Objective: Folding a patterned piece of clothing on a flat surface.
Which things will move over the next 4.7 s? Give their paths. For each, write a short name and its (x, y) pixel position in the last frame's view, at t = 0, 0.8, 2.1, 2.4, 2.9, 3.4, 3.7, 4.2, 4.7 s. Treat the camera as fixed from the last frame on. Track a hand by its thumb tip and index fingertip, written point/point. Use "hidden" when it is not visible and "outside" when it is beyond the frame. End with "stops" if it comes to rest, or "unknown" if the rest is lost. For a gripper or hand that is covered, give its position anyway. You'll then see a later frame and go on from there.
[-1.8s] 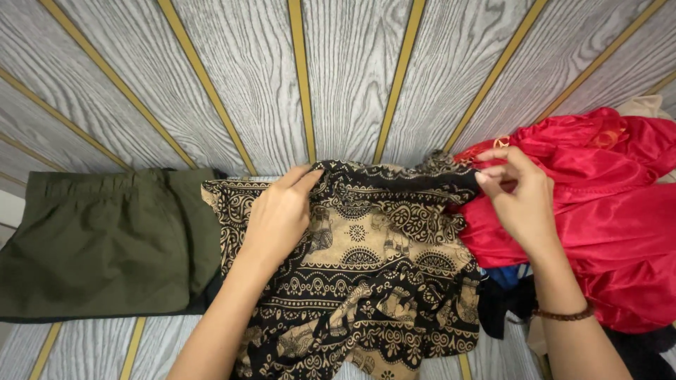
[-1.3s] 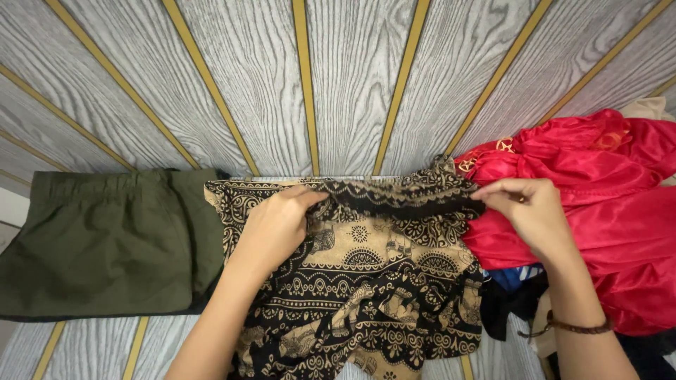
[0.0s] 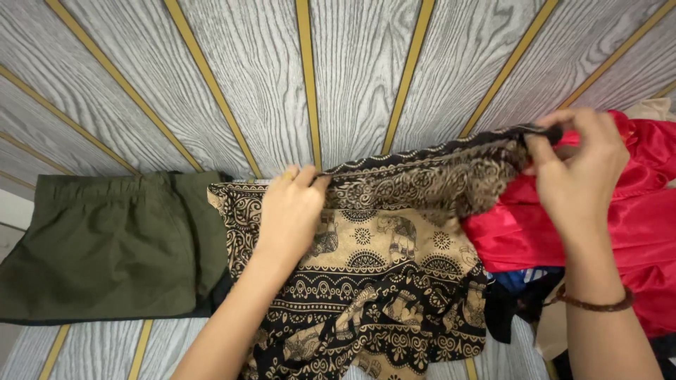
black and beige elephant-print garment: (357, 269) (356, 271) (366, 279) (364, 281) (365, 284) (362, 278) stops
left hand: (312, 195)/(322, 176) (322, 205)/(318, 178) (425, 186)/(428, 185) (420, 180)/(432, 164) (432, 217)/(453, 172) (403, 191)/(412, 182) (381, 183)/(394, 176) (371, 170)/(388, 159) (376, 165)/(397, 148)
right hand: (540, 138)/(540, 128) (511, 164)/(527, 165) (445, 204)/(470, 164) (435, 201)/(451, 159) (470, 190)/(479, 175) (476, 209)/(455, 197) (481, 203)/(468, 178) (492, 204)/(481, 190) (478, 203)/(478, 189)

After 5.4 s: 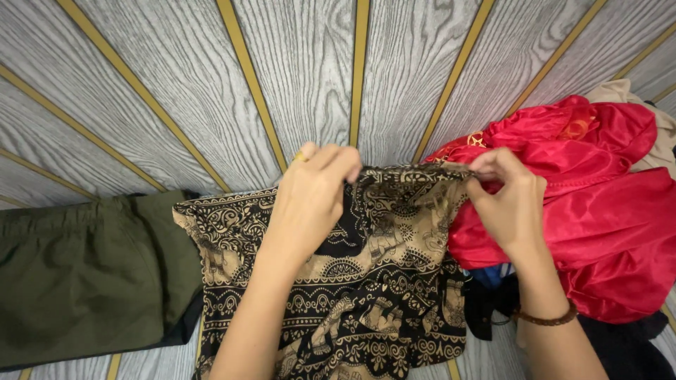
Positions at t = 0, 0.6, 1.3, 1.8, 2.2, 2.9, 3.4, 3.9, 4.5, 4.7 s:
black and beige elephant-print garment: (333, 283) (342, 289) (353, 289) (357, 291) (356, 291) (354, 292) (356, 291) (340, 286) (356, 287) (358, 288)
left hand: (331, 176)/(345, 169) (404, 203)/(421, 150) (433, 174)/(439, 110) (441, 178)/(451, 108) (432, 173)/(444, 109) (441, 164)/(453, 112) (408, 181)/(432, 130) (388, 172)/(424, 131) (419, 171)/(453, 130) (419, 170)/(455, 131)
right hand: (473, 177)/(471, 166) (451, 191)/(446, 171) (420, 252)/(419, 232) (434, 266)/(452, 227) (391, 330)/(392, 288) (438, 370)/(426, 339) (464, 332)/(456, 315) (432, 248)/(442, 225) (478, 258)/(482, 245) (455, 236)/(464, 221)

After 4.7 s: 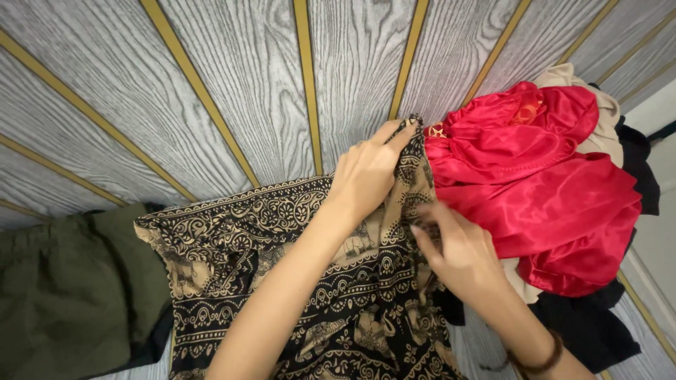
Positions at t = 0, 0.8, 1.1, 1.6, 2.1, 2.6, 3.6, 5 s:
black and beige elephant-print garment: (325, 290) (317, 289) (316, 288) (308, 294) (307, 292) (309, 293) (313, 295) (323, 287)
left hand: (377, 165)/(407, 122) (373, 168)/(401, 136) (325, 200)/(339, 184) (188, 274)/(170, 267) (175, 280)/(164, 265) (177, 285)/(161, 276) (169, 284)/(167, 271) (331, 214)/(322, 187)
right hand: (418, 228)/(425, 212) (413, 191)/(425, 155) (416, 191)/(437, 166) (416, 191)/(419, 164) (437, 185)/(443, 177) (433, 190)/(437, 182) (454, 177)/(464, 174) (463, 179)/(476, 173)

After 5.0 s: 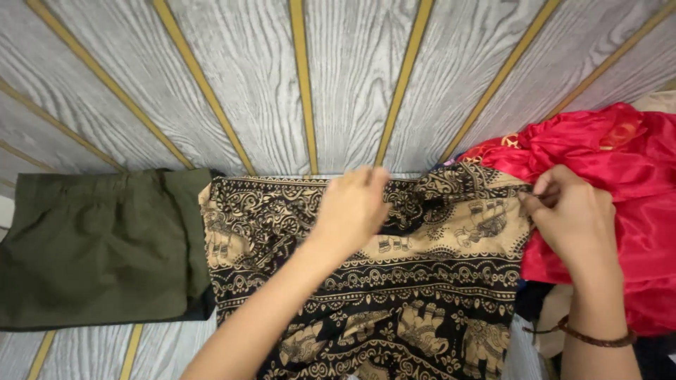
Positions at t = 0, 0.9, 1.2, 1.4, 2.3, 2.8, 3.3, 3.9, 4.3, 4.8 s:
black and beige elephant-print garment: (359, 277) (374, 282) (378, 283) (378, 284) (356, 267) (346, 254) (349, 253) (378, 289) (367, 271) (376, 273)
left hand: (384, 207)/(380, 179) (490, 121)/(478, 110) (485, 123)/(488, 116) (487, 135)/(488, 122) (511, 218)/(549, 146) (543, 175)/(532, 155) (524, 136)/(524, 134) (489, 155)/(504, 147) (236, 173)/(228, 164) (223, 182)/(212, 179)
right hand: (525, 197)/(541, 193) (542, 212)/(518, 190) (540, 206)/(494, 171) (533, 193)/(508, 145) (540, 186)/(525, 180) (511, 200)/(525, 186) (518, 201)/(530, 186) (529, 204)/(513, 168) (527, 204)/(515, 157) (541, 202)/(538, 156)

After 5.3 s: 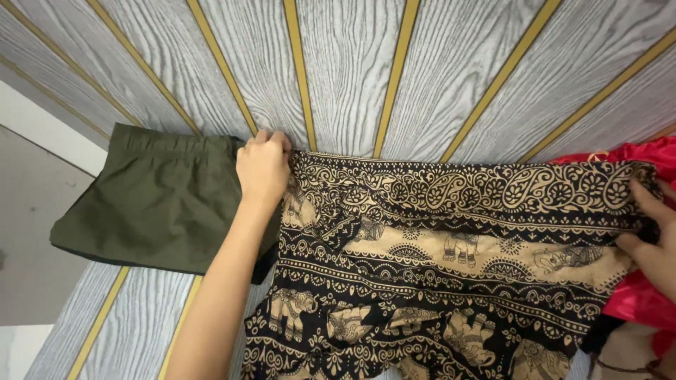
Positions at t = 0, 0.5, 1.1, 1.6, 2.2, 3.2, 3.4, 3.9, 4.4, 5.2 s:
black and beige elephant-print garment: (433, 269) (440, 270) (450, 275) (447, 266) (442, 266) (428, 274) (430, 276) (433, 286) (440, 274) (427, 275)
left hand: (284, 153)/(284, 148) (338, 221)/(326, 213) (334, 241)/(336, 226) (322, 213)/(323, 209) (316, 195)/(311, 187) (303, 177)/(308, 161) (297, 206)/(307, 191) (298, 241)/(293, 238) (292, 159)/(302, 148) (359, 233)/(364, 230)
right hand: (618, 238)/(627, 182) (612, 219)/(637, 186) (365, 231)/(358, 215) (357, 225)/(354, 213) (353, 217)/(353, 202) (389, 198)/(387, 186) (394, 212)/(390, 209) (371, 279)/(371, 262) (392, 205)/(389, 176) (398, 225)/(389, 190)

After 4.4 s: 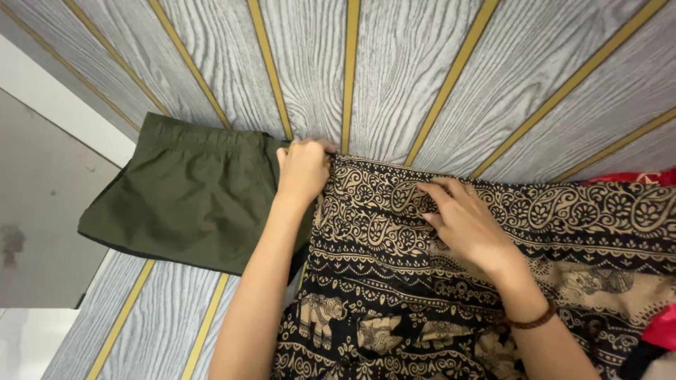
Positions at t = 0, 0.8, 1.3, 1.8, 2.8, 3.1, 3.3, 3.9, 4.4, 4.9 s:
black and beige elephant-print garment: (470, 290) (456, 290) (460, 288) (461, 292) (467, 280) (471, 268) (468, 268) (466, 268) (475, 264) (466, 289)
left hand: (321, 161)/(332, 151) (393, 244)/(398, 241) (405, 361)/(409, 348) (447, 358)/(440, 325) (302, 275)/(327, 255) (331, 224)/(348, 211) (326, 212)/(349, 201) (307, 245)/(317, 205) (284, 235)/(296, 235) (279, 317)/(310, 304)
right hand: (423, 215)/(421, 185) (427, 237)/(419, 200) (454, 318)/(471, 313) (484, 362)/(482, 348) (550, 332)/(559, 322) (552, 285)/(562, 272) (559, 296)/(564, 272) (520, 363)/(515, 338) (649, 356)/(642, 343) outside

